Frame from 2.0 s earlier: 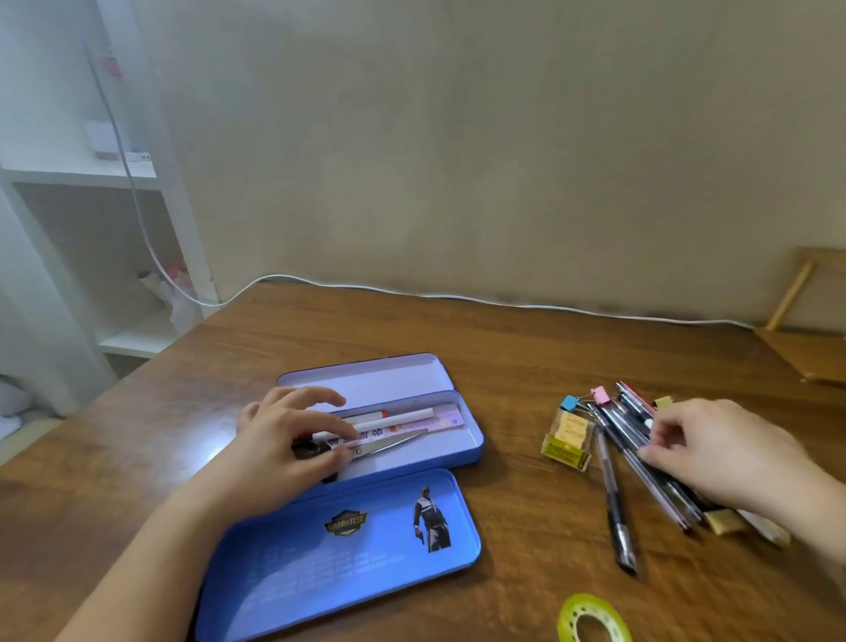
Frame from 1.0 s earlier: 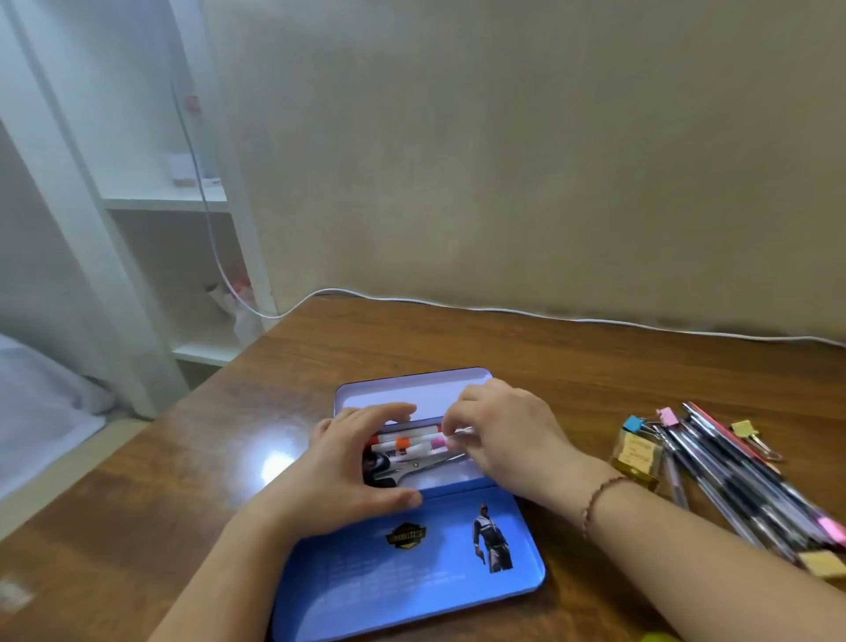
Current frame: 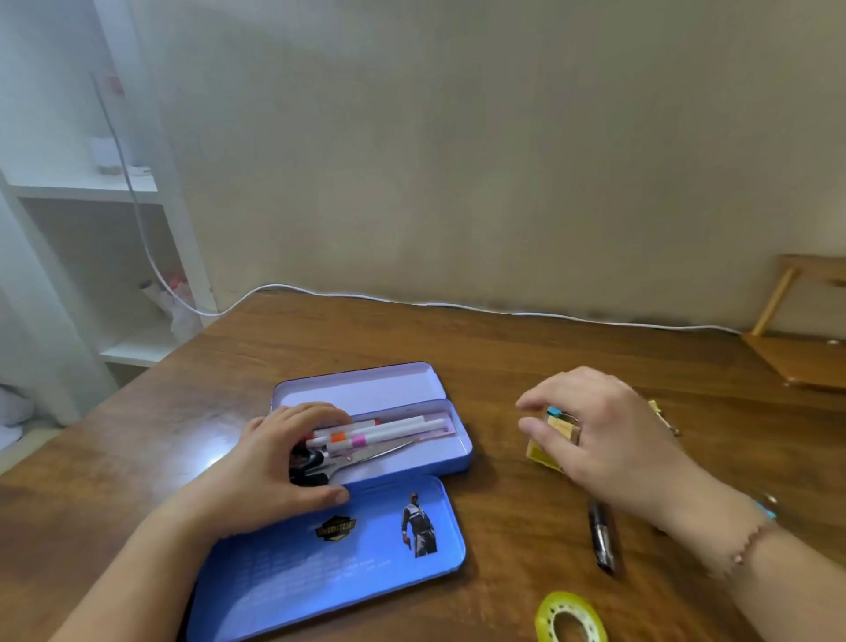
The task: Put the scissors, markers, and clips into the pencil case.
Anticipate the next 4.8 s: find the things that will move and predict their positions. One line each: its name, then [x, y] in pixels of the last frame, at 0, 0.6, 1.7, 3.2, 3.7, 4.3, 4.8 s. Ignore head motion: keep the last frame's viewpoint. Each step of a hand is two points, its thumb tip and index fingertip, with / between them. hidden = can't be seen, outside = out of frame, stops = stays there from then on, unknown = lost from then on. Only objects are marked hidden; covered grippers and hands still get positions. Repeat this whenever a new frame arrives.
yellow binder clip: [656, 408] [651, 410] [439, 417] stops
small blue binder clip: [555, 412] [555, 412] [555, 412] [455, 452] [452, 457] [459, 460] [459, 460]
pink binder clip: [581, 399] [581, 399] [581, 399] [581, 399] [581, 399] [581, 399] [510, 375]
left hand: [351, 495]/[356, 422] [440, 449]/[433, 403] [393, 426]/[394, 430] [419, 440]/[426, 420] [418, 441]/[427, 420] [435, 479]/[434, 423] [437, 477]/[435, 424]
right hand: [518, 420]/[513, 411] [647, 412]/[631, 397] [429, 407]/[434, 398] [466, 459]/[444, 449] [454, 463]/[439, 452] [539, 368]/[538, 356] [499, 371]/[500, 358]

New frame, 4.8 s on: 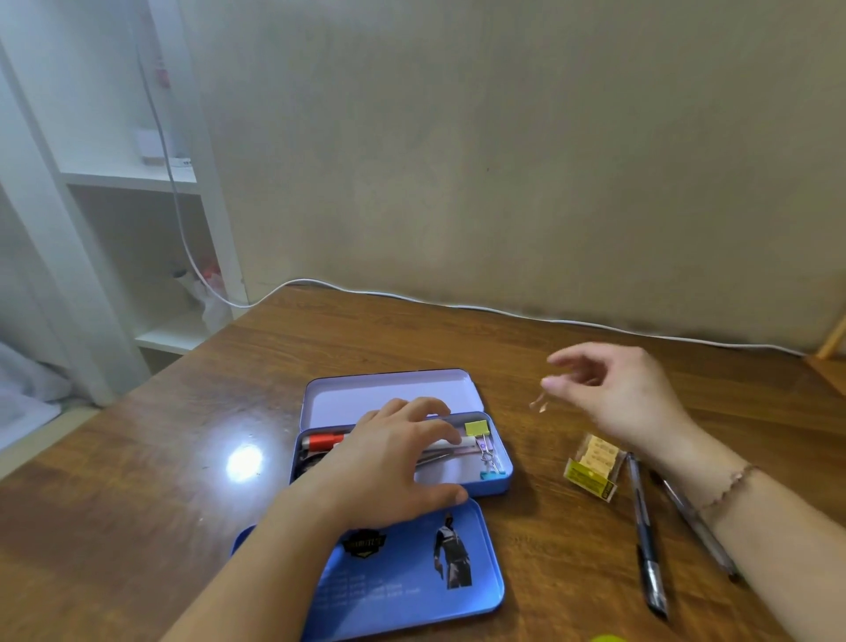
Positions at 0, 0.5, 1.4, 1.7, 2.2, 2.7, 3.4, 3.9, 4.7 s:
pink binder clip: [553, 388] [486, 447] [520, 445] stops
teal binder clip: [834, 561] [834, 561] [834, 561] outside [538, 453] [468, 474] [485, 450] stops
pack of yellow erasers: [595, 466] [595, 466] [595, 466] [595, 466] [595, 466] [595, 466] [595, 466] [627, 468] [587, 511]
left hand: [469, 493]/[468, 435] [468, 492]/[472, 453] [468, 505]/[481, 438] [472, 512]/[478, 444] [462, 496]/[472, 441] [457, 491]/[467, 457] [492, 510]/[501, 463] [614, 479]/[622, 463] [584, 501]/[596, 465]
right hand: [541, 383]/[542, 369] [472, 410]/[476, 415] outside/[786, 522] outside/[814, 566] [550, 438]/[524, 425] [454, 450]/[447, 445] [768, 511]/[744, 518] [749, 500]/[727, 474] [614, 510]/[590, 489]

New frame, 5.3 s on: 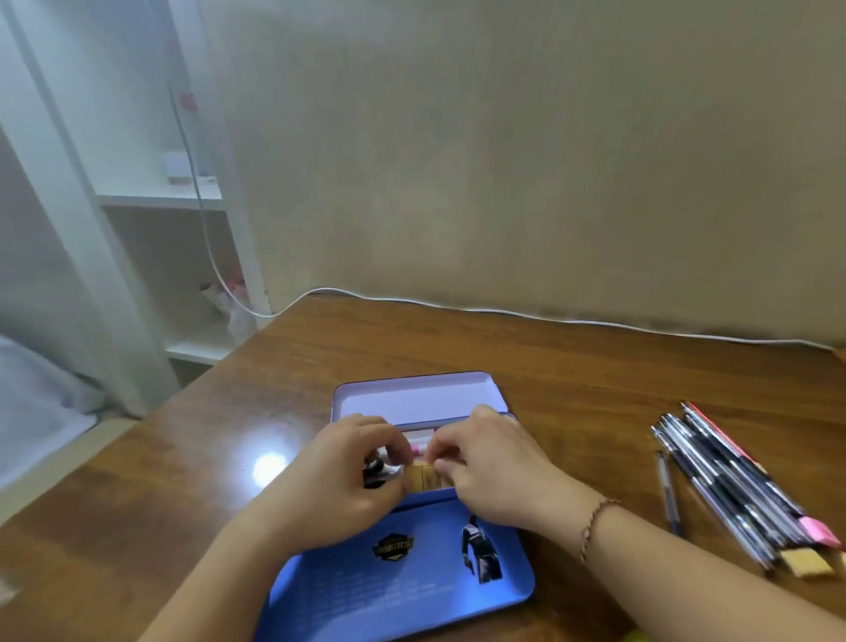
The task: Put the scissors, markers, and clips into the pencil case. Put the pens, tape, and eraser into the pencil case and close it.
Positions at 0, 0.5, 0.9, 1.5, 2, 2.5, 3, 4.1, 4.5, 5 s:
pack of yellow erasers: [422, 475] [445, 444] stops
blue tin pencil case with hinged lid: [423, 439] [425, 441] [418, 414] stops
blue tin tray with stickers: [397, 571] [397, 571] [397, 571] [553, 591] [653, 593] [645, 588] [652, 589] [629, 583] stops
black gel pen: [670, 503] [670, 503] [670, 503] [741, 479] [609, 530] [611, 533] [615, 530] [599, 523] stops
black gel pen: [714, 499] [714, 499] [714, 499] [714, 499] [714, 499] [714, 499] [715, 483] [671, 491] [608, 541] [607, 537]
black gel pen: hidden hidden hidden hidden hidden hidden hidden [708, 457] [708, 457] [729, 477]
left hand: [407, 478]/[412, 469] [405, 504]/[390, 496] [385, 479]/[368, 464] [492, 520]/[495, 519] [560, 511]/[595, 518] [541, 533]/[580, 540] [572, 536]/[587, 539] [533, 514]/[588, 536] [572, 545]/[588, 537] [541, 516]/[587, 543]
right hand: [432, 447]/[416, 449] [480, 469]/[478, 466] [475, 424]/[473, 420] [720, 481]/[733, 504] [632, 536]/[623, 543] [687, 546]/[678, 539] [721, 499]/[748, 516] [746, 497]/[739, 504] [647, 556]/[662, 548] [744, 513]/[771, 518]

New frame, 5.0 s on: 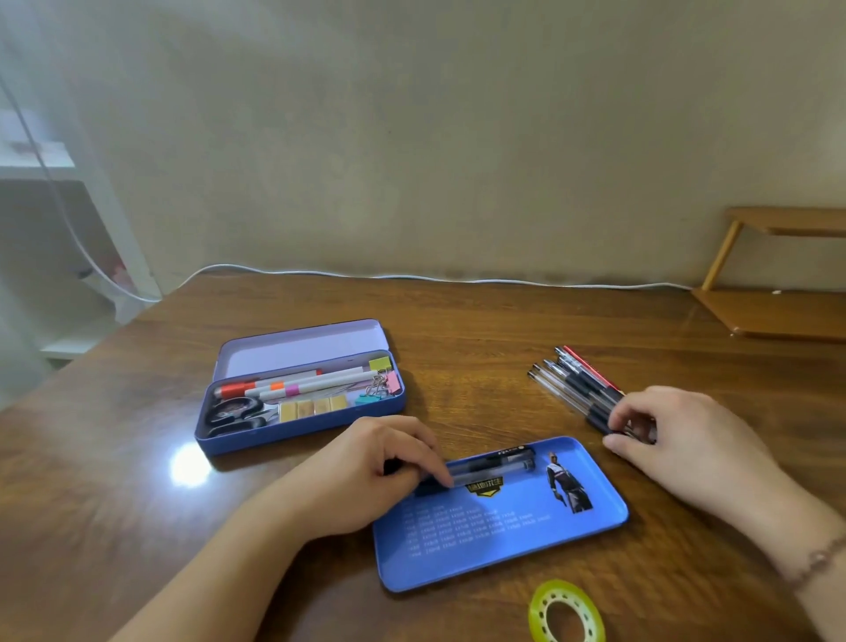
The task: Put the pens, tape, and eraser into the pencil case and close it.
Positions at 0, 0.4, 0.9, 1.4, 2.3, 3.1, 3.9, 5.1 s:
black gel pen: [582, 405] [577, 385] [472, 486] stops
black gel pen: [590, 393] [590, 393] [590, 393] [587, 399] [443, 492] [455, 501] [475, 498] [475, 498]
black gel pen: hidden hidden [595, 399] [595, 399] [595, 399] [595, 399] [591, 401] [460, 506]
left hand: [418, 465]/[456, 483] [439, 487]/[452, 480] [443, 496]/[442, 483] [441, 501]/[439, 478] [443, 459]/[444, 440] [440, 530]/[431, 510] [429, 435]/[419, 448] [489, 491]/[502, 534]
right hand: [597, 435]/[616, 436] [606, 401]/[609, 403] [518, 485]/[513, 487] [603, 419]/[615, 418] [522, 473]/[458, 419] [487, 505]/[481, 485] [599, 417]/[619, 421] [522, 461]/[496, 431]

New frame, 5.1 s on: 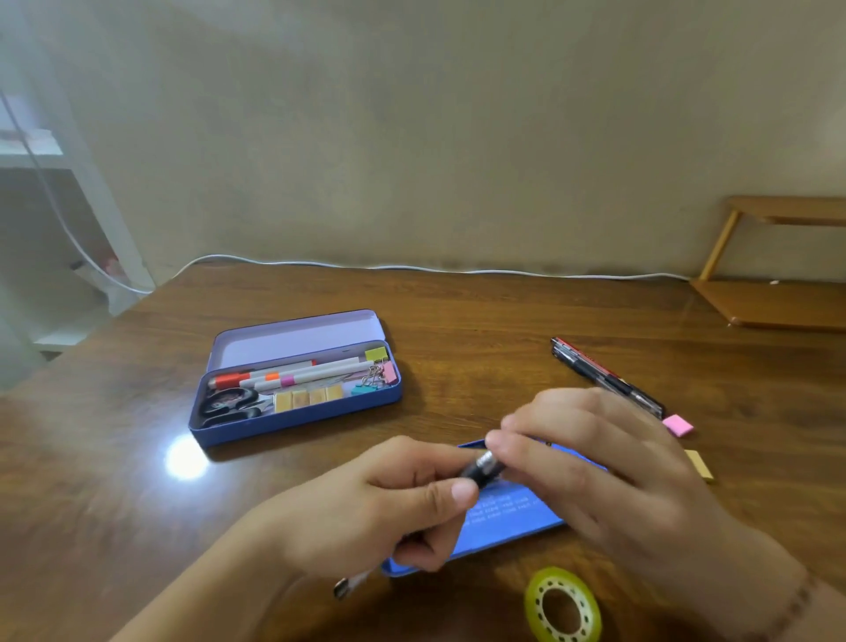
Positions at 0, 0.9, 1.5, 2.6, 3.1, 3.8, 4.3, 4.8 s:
black gel pen: [456, 492] [475, 493] stops
black gel pen: [603, 380] [603, 380] [603, 380] [542, 363] [469, 510] stops
black gel pen: [611, 376] [611, 376] [611, 376] [611, 376] [611, 376] [611, 372] [531, 441] [482, 517]
left hand: [486, 479]/[498, 521] [461, 517]/[456, 495] [451, 520]/[450, 498] [405, 390]/[418, 383] [448, 501]/[443, 494] [442, 538]/[422, 518] [434, 532]/[421, 520] [443, 535]/[430, 512]
right hand: [519, 449]/[493, 419] [529, 473]/[524, 434] [531, 478]/[512, 412] [598, 387]/[598, 398] [521, 512]/[523, 508] [638, 391]/[652, 384] [593, 428]/[585, 421] [537, 512]/[551, 481]

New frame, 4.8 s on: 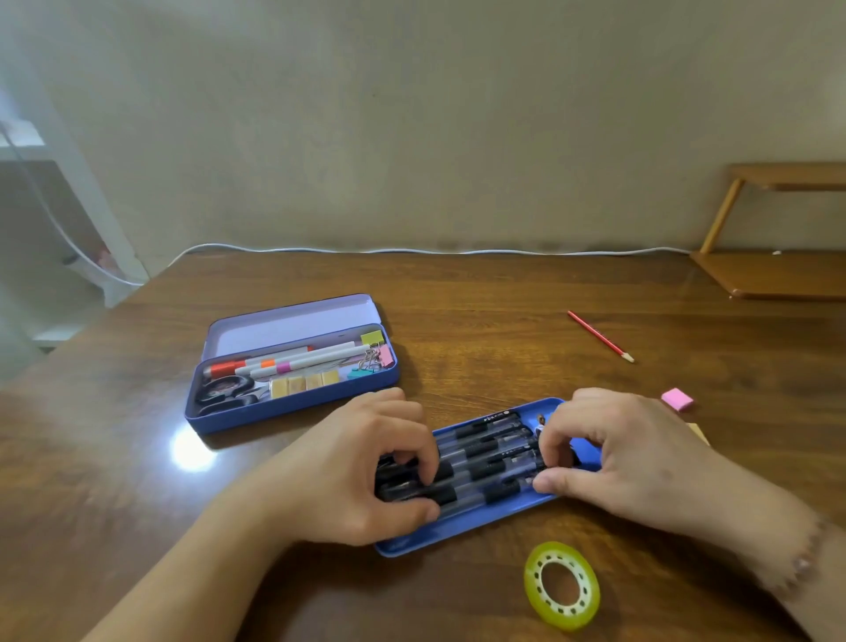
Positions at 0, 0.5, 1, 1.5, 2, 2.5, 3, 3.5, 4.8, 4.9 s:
red pencil: [600, 336] [600, 336] [521, 428] [486, 512] stops
yellow-green tape roll: [562, 584] [562, 584] [562, 584] [562, 584] [570, 414] [554, 425] stops
tan eraser: [665, 435] [665, 435] hidden hidden hidden hidden [651, 438] [636, 425] [565, 460] [565, 460]
tan eraser: [697, 432] [697, 432] hidden hidden hidden hidden hidden hidden [687, 440] [666, 444]
left hand: [441, 513]/[427, 491] [447, 523]/[428, 495] [413, 421]/[404, 429] [454, 493]/[465, 437] [465, 546]/[488, 444] [463, 554]/[489, 444] [452, 544]/[484, 447] stops
right hand: [535, 488]/[549, 458] [623, 355]/[640, 343] [582, 415]/[571, 420] [544, 541]/[564, 507] [574, 457]/[561, 396] [593, 422]/[584, 391] [638, 448]/[632, 434] [630, 444]/[625, 424] [674, 457]/[662, 442] [658, 439]/[640, 444]

